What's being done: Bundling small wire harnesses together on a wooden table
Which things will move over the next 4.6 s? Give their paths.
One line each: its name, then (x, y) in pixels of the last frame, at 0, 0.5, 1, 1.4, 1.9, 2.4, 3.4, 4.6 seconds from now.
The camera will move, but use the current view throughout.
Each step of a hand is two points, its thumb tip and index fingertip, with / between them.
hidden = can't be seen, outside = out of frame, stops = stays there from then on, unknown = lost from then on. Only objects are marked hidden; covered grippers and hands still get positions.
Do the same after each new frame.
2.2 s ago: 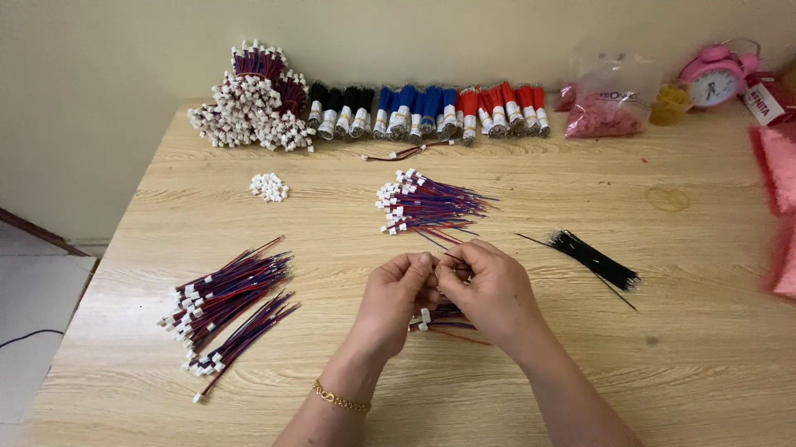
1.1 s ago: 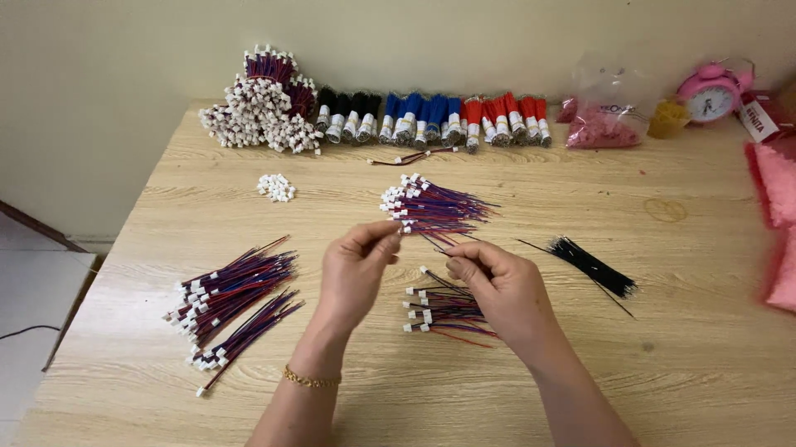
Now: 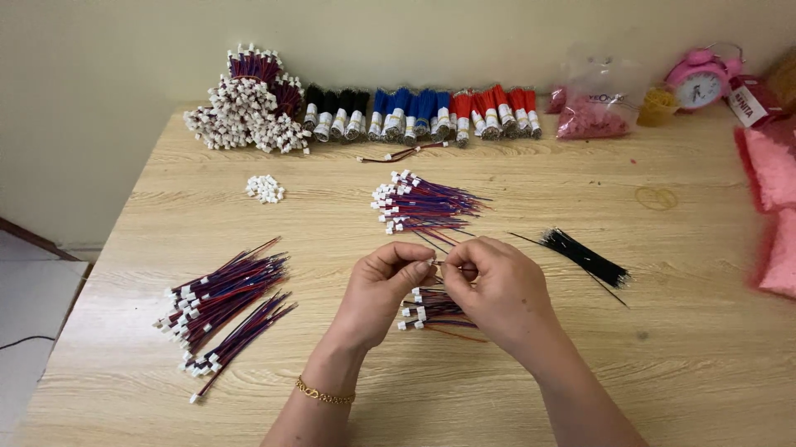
red and blue wire harness with white connector: (448, 264) (449, 271) (452, 285) (443, 286) (443, 286) hidden hidden hidden
red and blue wire harness with white connector: hidden hidden hidden (422, 233) (424, 228) (431, 234) (447, 256) (450, 266)
single black wire: (530, 241) (530, 241) (524, 236) (520, 233) (543, 202) (443, 248) (451, 254) hidden
left hand: (427, 263)/(430, 252) (427, 273)/(430, 266) (423, 286)/(425, 276) (399, 254)/(398, 241) (404, 232)/(399, 226) (414, 246)/(412, 228) (419, 256)/(424, 247) (427, 266)/(429, 257)
right hand: (445, 269)/(451, 271) (449, 270)/(453, 274) (511, 235)/(512, 227) (519, 233)/(526, 235) (551, 202)/(546, 208) (456, 244)/(453, 239) (451, 257)/(454, 262) (449, 260)/(452, 263)

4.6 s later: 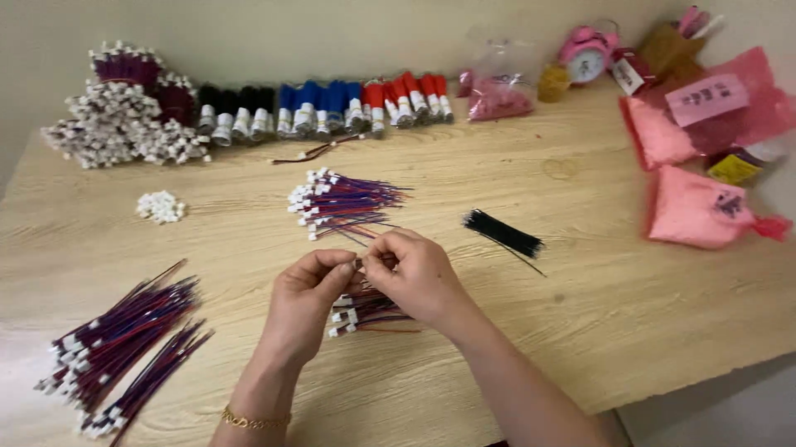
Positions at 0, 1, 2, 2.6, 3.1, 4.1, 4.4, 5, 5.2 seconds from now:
red and blue wire harness with white connector: hidden hidden (348, 229) (344, 229) (365, 258) (375, 266) (365, 268) (388, 276) (377, 281)
single black wire: (526, 261) (526, 261) (472, 232) (355, 255) (345, 269) (361, 272) hidden hidden hidden
small bunch of black wires: hidden hidden hidden hidden hidden hidden hidden (499, 224) (509, 200)
left hand: (349, 268)/(351, 258) (350, 272)/(353, 259) (321, 243)/(312, 239) (305, 249)/(295, 237) (330, 265)/(338, 252) (338, 264)/(348, 255) (344, 269)/(349, 259) (384, 292)/(374, 270) (340, 255)/(340, 249)
right hand: (365, 261)/(370, 263) (446, 243)/(450, 237) (468, 232)/(473, 235) (376, 258)/(372, 252) (358, 264)/(359, 268) (359, 267)/(363, 270) (367, 273)/(370, 269) (498, 225)/(503, 223) (516, 205)/(520, 209)

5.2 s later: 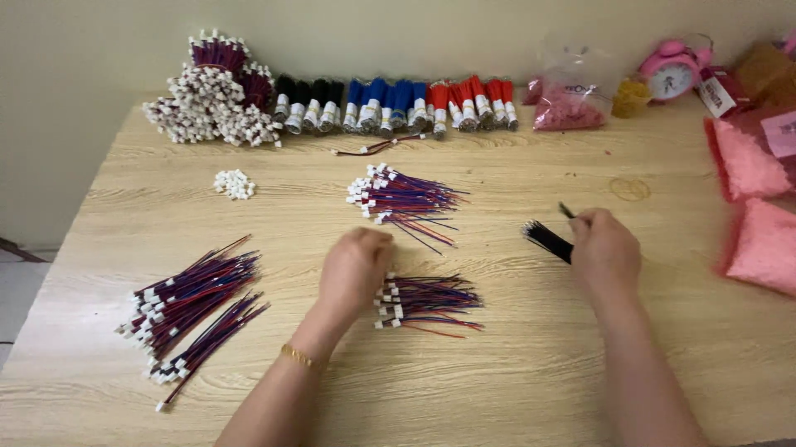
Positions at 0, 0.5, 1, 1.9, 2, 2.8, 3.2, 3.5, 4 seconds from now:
red and blue wire harness with white connector: hidden (406, 223) (411, 235) (418, 244) (418, 246) (422, 253) stops
small bunch of black wires: (570, 215) (546, 219) (449, 232) (445, 240) (442, 243) (443, 250) stops
left hand: (391, 249)/(391, 243) (379, 224)/(378, 224) (392, 222)/(396, 221) (394, 233)/(404, 232) (393, 234)/(405, 234) (393, 239)/(407, 241) (397, 241)/(409, 243) stops
right hand: (577, 220)/(580, 225) (543, 218)/(540, 212) (448, 235)/(439, 234) (426, 244)/(427, 244) (425, 246)/(428, 244) (427, 257)/(428, 252) (432, 255)/(433, 254) (431, 260)/(432, 258) (422, 253)/(428, 257)

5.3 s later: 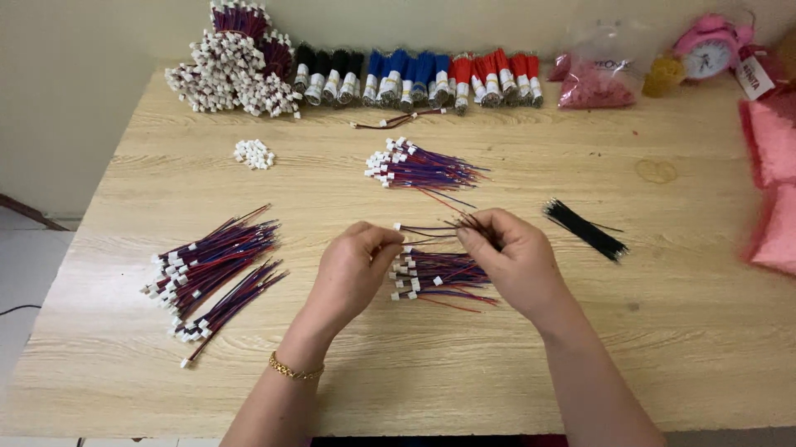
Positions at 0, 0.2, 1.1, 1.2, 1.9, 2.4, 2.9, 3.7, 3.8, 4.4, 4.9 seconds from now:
red and blue wire harness with white connector: (423, 245) (430, 236) (436, 239) (437, 239) (445, 238) (438, 241) (437, 242) hidden hidden hidden hidden
red and blue wire harness with white connector: hidden hidden hidden hidden hidden hidden (455, 267) (440, 241) stops
small bunch of black wires: (479, 228) (468, 233) (458, 235) (459, 235) (457, 235) (536, 197) (532, 215) (463, 236) stops
left hand: (399, 248)/(403, 241) (409, 232)/(414, 225) (409, 229)/(421, 225) (410, 230)/(421, 226) (418, 231)/(427, 226) (425, 247)/(421, 223) (443, 284)/(442, 274) (419, 240)/(424, 224) stops
right hand: (465, 233)/(460, 226) (449, 236)/(445, 232) (442, 237)/(443, 242) (444, 236)/(444, 240) (440, 240)/(442, 243) (521, 191)/(511, 193) (503, 216)/(507, 214) (445, 241)/(448, 240) stops

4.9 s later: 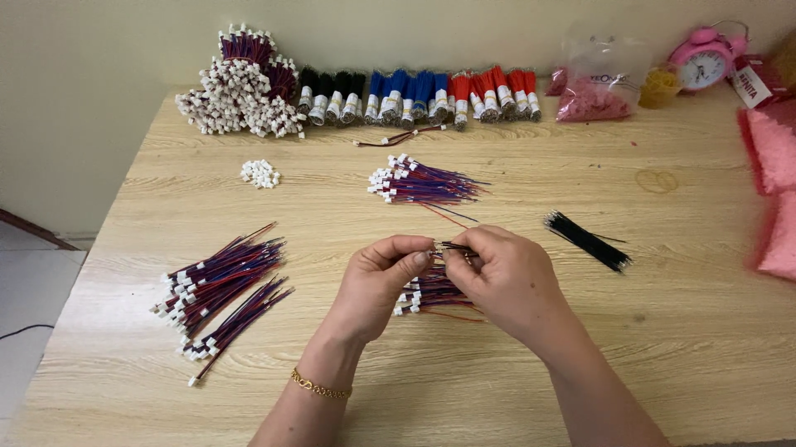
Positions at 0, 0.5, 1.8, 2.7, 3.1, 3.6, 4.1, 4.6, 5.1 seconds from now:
red and blue wire harness with white connector: (446, 257) (448, 255) (439, 240) (439, 240) (439, 240) (439, 240) (439, 240) (439, 240) hidden
red and blue wire harness with white connector: hidden hidden (422, 201) (444, 225) (448, 228) (453, 235) (438, 236) (438, 236) hidden
red and blue wire harness with white connector: hidden hidden hidden (415, 205) (415, 205) (415, 205) (415, 209) (425, 207) (454, 222)
small bunch of black wires: (463, 251) (462, 249) (470, 220) (471, 221) (467, 223) (464, 225) (480, 204) (472, 218) (470, 221)
left hand: (426, 254)/(428, 242) (428, 251)/(430, 241) (393, 204)/(389, 195) (425, 228)/(433, 217) (424, 228)/(431, 219) (437, 234)/(443, 227) (388, 213)/(381, 200) (403, 213)/(403, 204) (427, 221)/(433, 211)
right hand: (448, 253)/(451, 257) (446, 253)/(451, 258) (463, 222)/(459, 215) (458, 224)/(457, 221) (453, 223)/(454, 219) (452, 229)/(455, 228) (479, 209)/(474, 215) (459, 219)/(454, 214) (459, 221)/(459, 220)

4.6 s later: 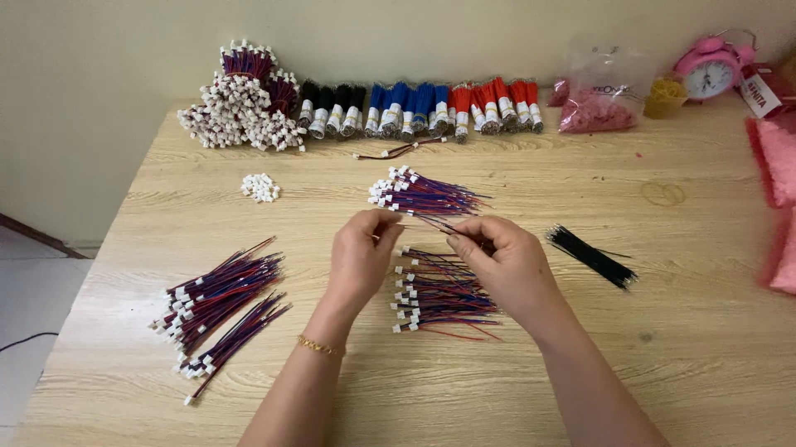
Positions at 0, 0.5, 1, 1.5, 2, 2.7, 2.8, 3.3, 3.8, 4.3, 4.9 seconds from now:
red and blue wire harness with white connector: (423, 222) (450, 240) (454, 240) (457, 243) (438, 252) (438, 252) (438, 252) hidden hidden hidden hidden
red and blue wire harness with white connector: hidden hidden hidden hidden (431, 220) (429, 217) (429, 217) (429, 237) (441, 243) (449, 247) (451, 251)
small bunch of black wires: (468, 236) (465, 240) (466, 241) (465, 244) (477, 222) (477, 239) (478, 237) (458, 242) (458, 248) (463, 251) (464, 253)
left hand: (400, 228)/(400, 219) (424, 237)/(429, 227) (423, 236)/(430, 227) (429, 238)/(434, 232) (407, 245)/(409, 234) (399, 216)/(395, 213) (393, 215)/(392, 208) (411, 243)/(411, 224) (419, 239)/(422, 227) (424, 243)/(426, 230) (423, 249)/(427, 238)
right hand: (455, 237)/(449, 232) (454, 240)/(454, 239) (456, 245)/(455, 239) (450, 247)/(452, 246) (471, 227)/(469, 229) (464, 239)/(456, 237) (462, 237)/(455, 232) (446, 241)/(444, 243) (447, 248)/(447, 250) (451, 251)/(454, 253) (454, 253)/(459, 258)

